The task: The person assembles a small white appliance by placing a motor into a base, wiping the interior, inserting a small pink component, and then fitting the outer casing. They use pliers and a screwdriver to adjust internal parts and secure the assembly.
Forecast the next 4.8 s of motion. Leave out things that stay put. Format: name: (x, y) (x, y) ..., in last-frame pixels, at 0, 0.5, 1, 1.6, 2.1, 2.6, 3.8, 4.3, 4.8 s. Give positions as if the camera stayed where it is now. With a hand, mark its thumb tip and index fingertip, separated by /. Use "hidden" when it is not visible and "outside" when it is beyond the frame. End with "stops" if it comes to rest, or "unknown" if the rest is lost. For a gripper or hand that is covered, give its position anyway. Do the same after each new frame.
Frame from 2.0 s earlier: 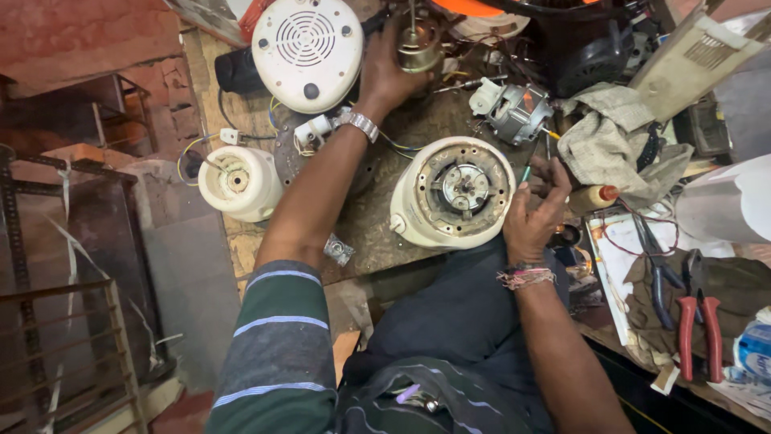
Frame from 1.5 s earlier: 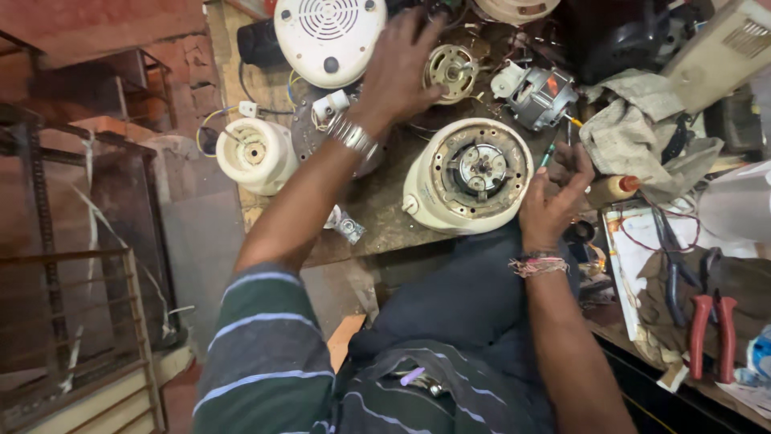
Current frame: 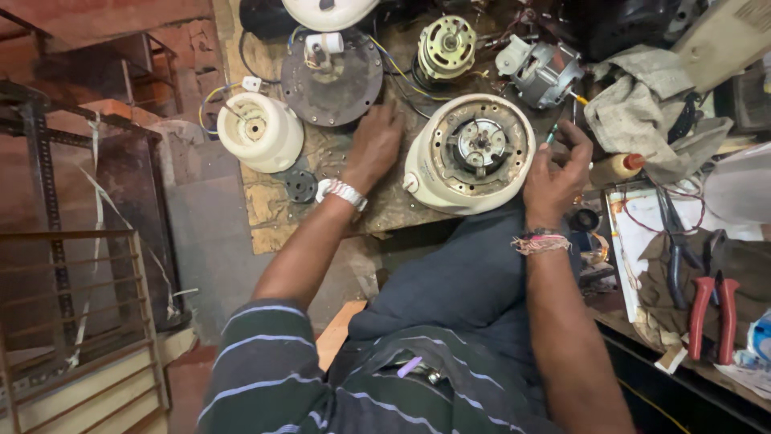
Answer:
left hand: (396, 130)/(401, 116) (355, 149)/(358, 137) (329, 145)/(331, 137) (307, 124)/(297, 140) (475, 176)/(463, 111) (481, 174)/(478, 114) (476, 169)/(476, 111) (478, 168)/(476, 111) (439, 193)/(403, 138)
right hand: (545, 147)/(565, 125) (547, 145)/(564, 124) (547, 145)/(561, 125) (546, 145)/(558, 127) (539, 147)/(544, 136) (543, 149)/(536, 136) (537, 147)/(531, 136) (537, 147)/(531, 134) (534, 147)/(537, 134)

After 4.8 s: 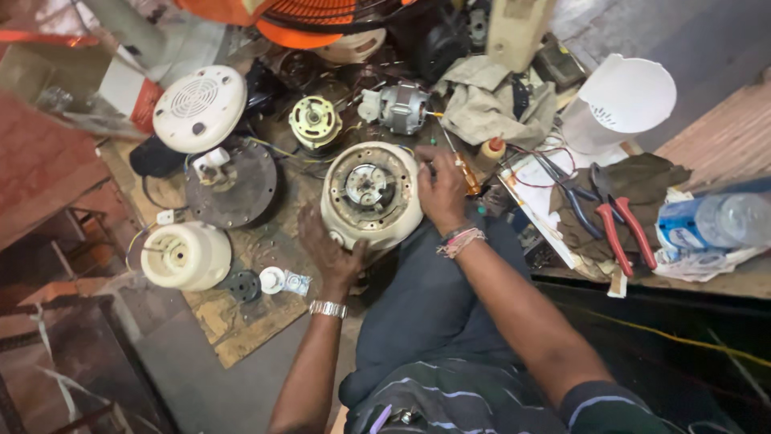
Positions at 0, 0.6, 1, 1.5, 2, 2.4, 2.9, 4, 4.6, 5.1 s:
beige cloth rag: (492, 102) (484, 88) (460, 165) (373, 284) (384, 282) (371, 275) (384, 242) (425, 261) (428, 323) (431, 311)
left hand: (368, 235)/(315, 205) (368, 240)/(311, 212) (364, 299)/(306, 250) (358, 273)/(364, 260) (370, 285)/(370, 257) (353, 272)/(373, 269) (380, 267)/(389, 257) (389, 291)/(373, 222) (392, 314)/(386, 287) (402, 341)/(414, 317)
right hand: (424, 165)/(420, 154) (477, 89)/(482, 85) (485, 227)/(480, 211) (395, 324)/(385, 279) (405, 306)/(391, 284) (380, 309)/(374, 294) (404, 283)/(379, 263) (476, 282)/(469, 275) (503, 320)/(495, 301) (442, 327)/(439, 313)

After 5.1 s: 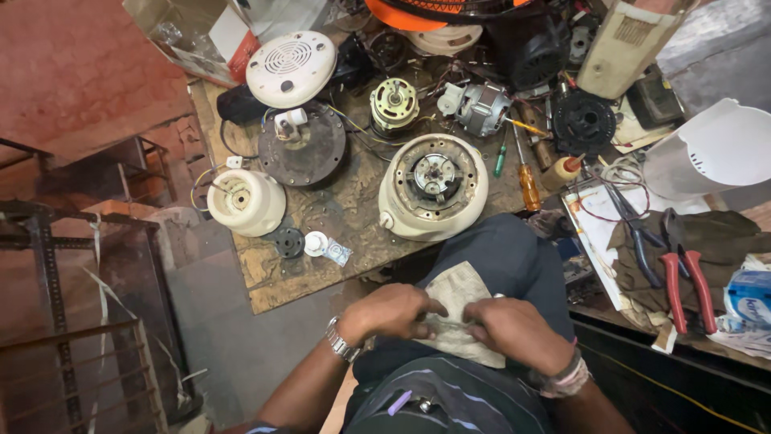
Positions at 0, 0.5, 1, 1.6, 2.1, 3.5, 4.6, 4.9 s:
left hand: (425, 334)/(441, 315) (415, 206)/(406, 193) (436, 217)/(400, 163) (422, 192)/(407, 160) (427, 171)/(431, 158) (388, 221)/(355, 189) (407, 124)/(419, 138) (428, 113)/(435, 126)
right hand: (467, 332)/(468, 318) (495, 184)/(509, 168) (451, 201)/(469, 167) (450, 196)/(463, 167) (451, 196)/(462, 166) (495, 176)/(501, 168) (495, 172)/(497, 166) (497, 170)/(495, 166)

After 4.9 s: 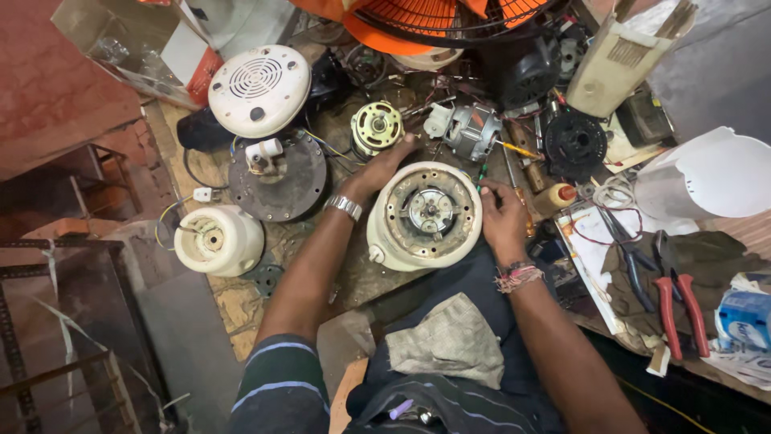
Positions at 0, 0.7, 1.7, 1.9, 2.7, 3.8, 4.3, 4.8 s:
grey motor with white gearbox: (466, 129) (466, 129) (466, 129) (466, 129) (459, 125) (462, 145) stops
black round plastic cover: (576, 143) (576, 143) (576, 143) (576, 143) (576, 143) (566, 140) (605, 134) (617, 116)
left hand: (413, 132)/(418, 142) (395, 167)/(388, 169) (388, 164)/(387, 156) (427, 146)/(420, 131) (414, 268)/(366, 230) (409, 268)/(358, 230) stops
right hand: (486, 188)/(483, 183) (480, 185)/(478, 180) (479, 185)/(479, 177) (479, 185)/(480, 176) (454, 151)/(482, 93) (558, 141)/(578, 121) (604, 134)/(614, 119) (610, 121)/(621, 100)

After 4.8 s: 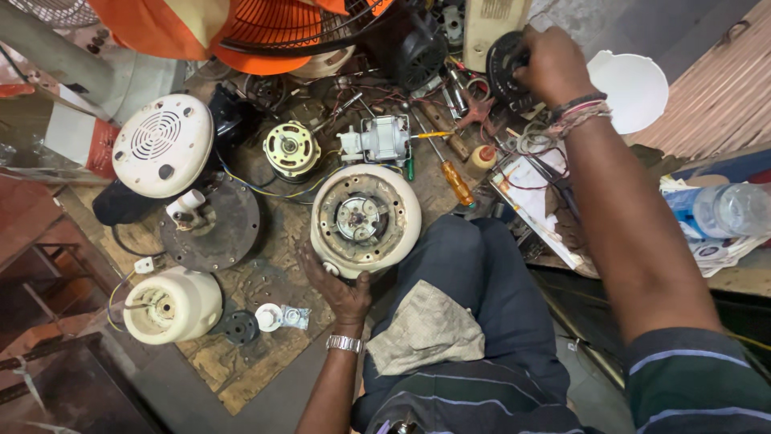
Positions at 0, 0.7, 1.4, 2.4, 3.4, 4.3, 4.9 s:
black round plastic cover: (511, 68) (503, 105) stops
orange table fan: (295, 27) (295, 27) (295, 27) (295, 27) (295, 27) (295, 27) (314, 9)
left hand: (369, 272)/(309, 250) (370, 272)/(308, 250) (363, 273)/(298, 256) (369, 267)/(313, 249) (366, 264)/(315, 244) (294, 137)/(255, 117) (267, 18)/(274, 10)
right hand: (511, 72)/(514, 50) (434, 94)/(434, 82) (509, 196)/(510, 187) (431, 214)/(438, 191) (433, 209)/(435, 191) (429, 206)/(430, 191) (423, 206)/(424, 192)

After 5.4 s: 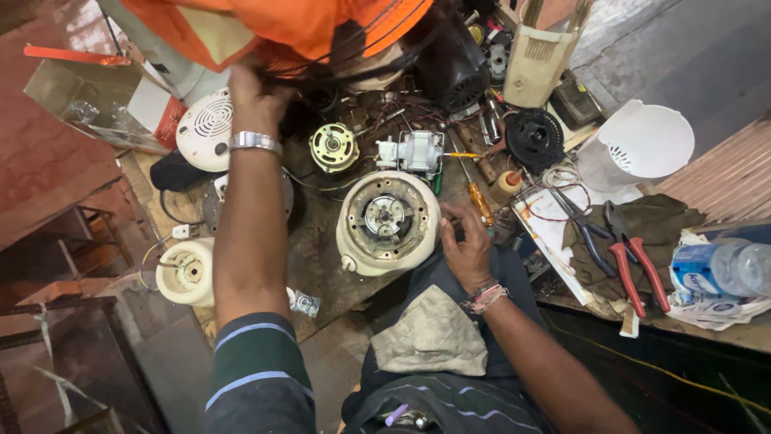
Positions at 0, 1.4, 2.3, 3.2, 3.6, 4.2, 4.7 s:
beige vented plastic casing: (540, 54) (540, 54) hidden (677, 125) (677, 125) (673, 122) (642, 84)
left hand: (252, 28)/(274, 15) (350, 256)/(323, 230) (341, 253)/(314, 230) stops
right hand: (444, 219)/(447, 206) (514, 89)/(527, 45) unknown

